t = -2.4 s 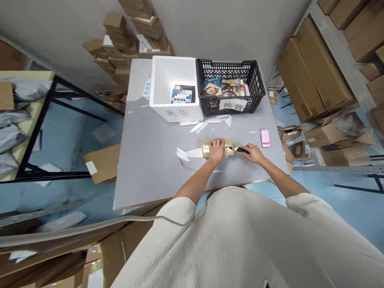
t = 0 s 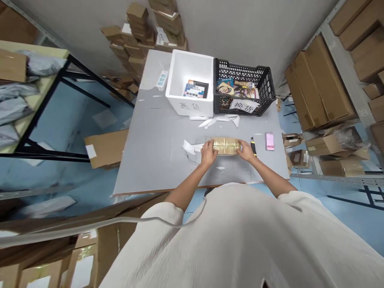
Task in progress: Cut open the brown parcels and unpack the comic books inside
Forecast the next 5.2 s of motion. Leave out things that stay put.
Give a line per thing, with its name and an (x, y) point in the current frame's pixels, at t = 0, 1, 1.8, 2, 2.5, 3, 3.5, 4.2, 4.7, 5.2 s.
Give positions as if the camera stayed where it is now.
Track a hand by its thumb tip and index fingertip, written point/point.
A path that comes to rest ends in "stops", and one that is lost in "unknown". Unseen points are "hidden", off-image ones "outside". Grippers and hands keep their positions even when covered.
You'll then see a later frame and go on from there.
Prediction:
left hand: (216, 150)/(214, 140) (215, 151)/(215, 139) (214, 159)/(218, 154) (213, 159)/(221, 153) (212, 158)/(215, 144) (213, 158)/(215, 137) stops
right hand: (237, 149)/(237, 140) (238, 142)/(237, 136) (236, 143)/(236, 137) (234, 146)/(236, 137) (230, 148)/(237, 137) (230, 149)/(237, 137) (235, 148)/(238, 137) (246, 146)/(248, 139) (232, 146)/(226, 142) (220, 153)/(217, 153)

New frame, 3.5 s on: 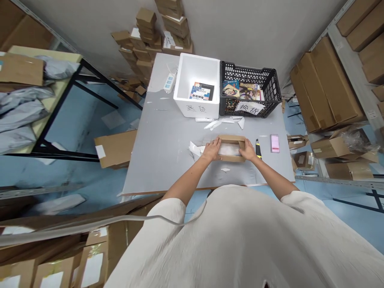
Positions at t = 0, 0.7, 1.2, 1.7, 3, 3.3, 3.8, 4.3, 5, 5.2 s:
right hand: (241, 149)/(243, 138) (251, 148)/(253, 140) (238, 147)/(232, 144) (226, 154)/(223, 154) (229, 156)/(226, 156) (229, 157)/(222, 158) (228, 157)/(219, 158) (227, 157)/(225, 156) stops

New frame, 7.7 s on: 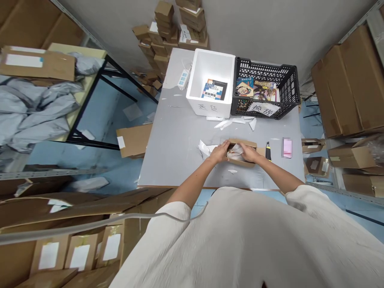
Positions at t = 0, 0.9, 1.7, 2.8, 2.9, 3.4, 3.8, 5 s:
small brown cardboard box: (242, 153) (241, 153) (243, 150) (228, 137) (229, 137) (229, 136) (228, 137) (214, 127)
white translucent wrapping sleeve: (237, 150) (236, 151) (243, 146) (252, 160) stops
comic book with white and orange cover: hidden hidden (243, 146) (253, 161) (253, 162) stops
left hand: (227, 161)/(232, 141) (227, 160)/(231, 141) (232, 163)/(233, 141) (224, 152)/(221, 138) (224, 152)/(223, 140) (223, 151)/(221, 142) (222, 152)/(221, 142) (205, 138)/(207, 130)
right hand: (243, 154)/(237, 144) (240, 153)/(239, 153) (251, 146)/(245, 141) unknown

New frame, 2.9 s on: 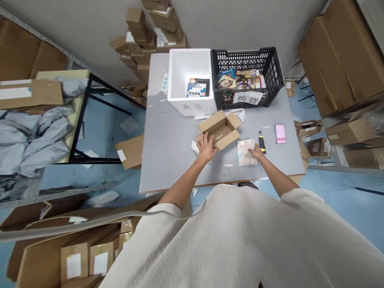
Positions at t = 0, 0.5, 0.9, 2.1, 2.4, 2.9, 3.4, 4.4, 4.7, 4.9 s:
small brown cardboard box: (220, 132) (220, 132) (219, 132) (202, 125) (199, 125) stops
white translucent wrapping sleeve: (247, 153) (247, 154) (247, 154) (247, 154) (247, 154) (245, 153) (233, 151) (231, 151) (229, 151) (228, 151)
left hand: (217, 148)/(213, 136) (215, 147)/(212, 139) (214, 148)/(212, 139) (195, 137)/(196, 129) (209, 137)/(213, 129) (238, 151)/(241, 144) (244, 162)/(246, 157) (232, 162)/(236, 156) (233, 161)/(235, 158) (230, 160)/(232, 160)
right hand: (249, 149)/(252, 143) (237, 135)/(233, 126) (234, 139)/(231, 131) (218, 136)/(215, 129) (227, 135)/(224, 131) (257, 146)/(254, 143) (252, 155)/(250, 150) (250, 155)/(250, 151) (250, 154)/(250, 151) (251, 151)/(250, 149)

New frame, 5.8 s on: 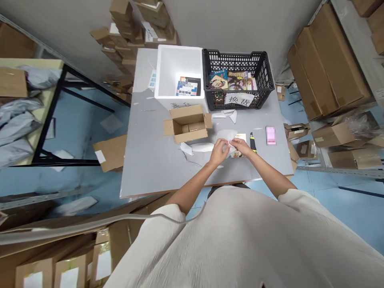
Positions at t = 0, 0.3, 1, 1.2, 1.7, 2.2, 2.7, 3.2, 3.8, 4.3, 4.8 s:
white translucent wrapping sleeve: (226, 141) (223, 145) (192, 120) (187, 121) (186, 130) (186, 125) (186, 120) stops
left hand: (228, 146)/(229, 144) (223, 147)/(224, 140) (190, 121)/(193, 119) (186, 121)/(188, 118) (184, 128)/(188, 125) (186, 131)/(189, 127) (205, 130)/(210, 127) (225, 142)/(230, 139) (232, 160)/(235, 153) (229, 162)/(231, 155) (227, 161)/(229, 156)
right hand: (227, 139)/(231, 145) (224, 140)/(227, 143) (202, 125)/(196, 120) (196, 124)/(191, 121) (196, 126)/(192, 125) (202, 131)/(196, 128) (217, 131)/(212, 129) (240, 141)/(236, 138) (243, 153)/(240, 148) (240, 151)/(240, 148) (239, 152)/(239, 150)

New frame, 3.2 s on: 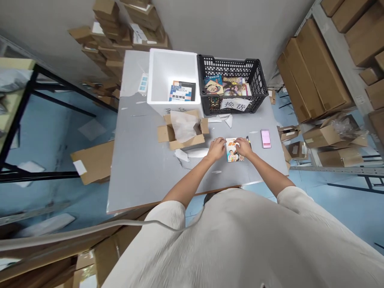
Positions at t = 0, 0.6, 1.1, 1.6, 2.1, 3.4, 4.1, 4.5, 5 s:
comic book with white and orange cover: (235, 150) (234, 149) (232, 150) (231, 152) (230, 148) (230, 145) (220, 141) (220, 133) (208, 125)
left hand: (223, 147)/(227, 143) (229, 165)/(232, 157) (227, 166)/(228, 159) (224, 166)/(226, 160) (233, 158)/(232, 154) unknown
right hand: (237, 145)/(233, 143) (240, 156)/(236, 152) (237, 155)/(237, 151) (236, 156)/(236, 154) (233, 151)/(234, 149) (228, 145)/(236, 145) (231, 150)/(231, 146) (229, 144)/(231, 142) (219, 135)/(219, 132)

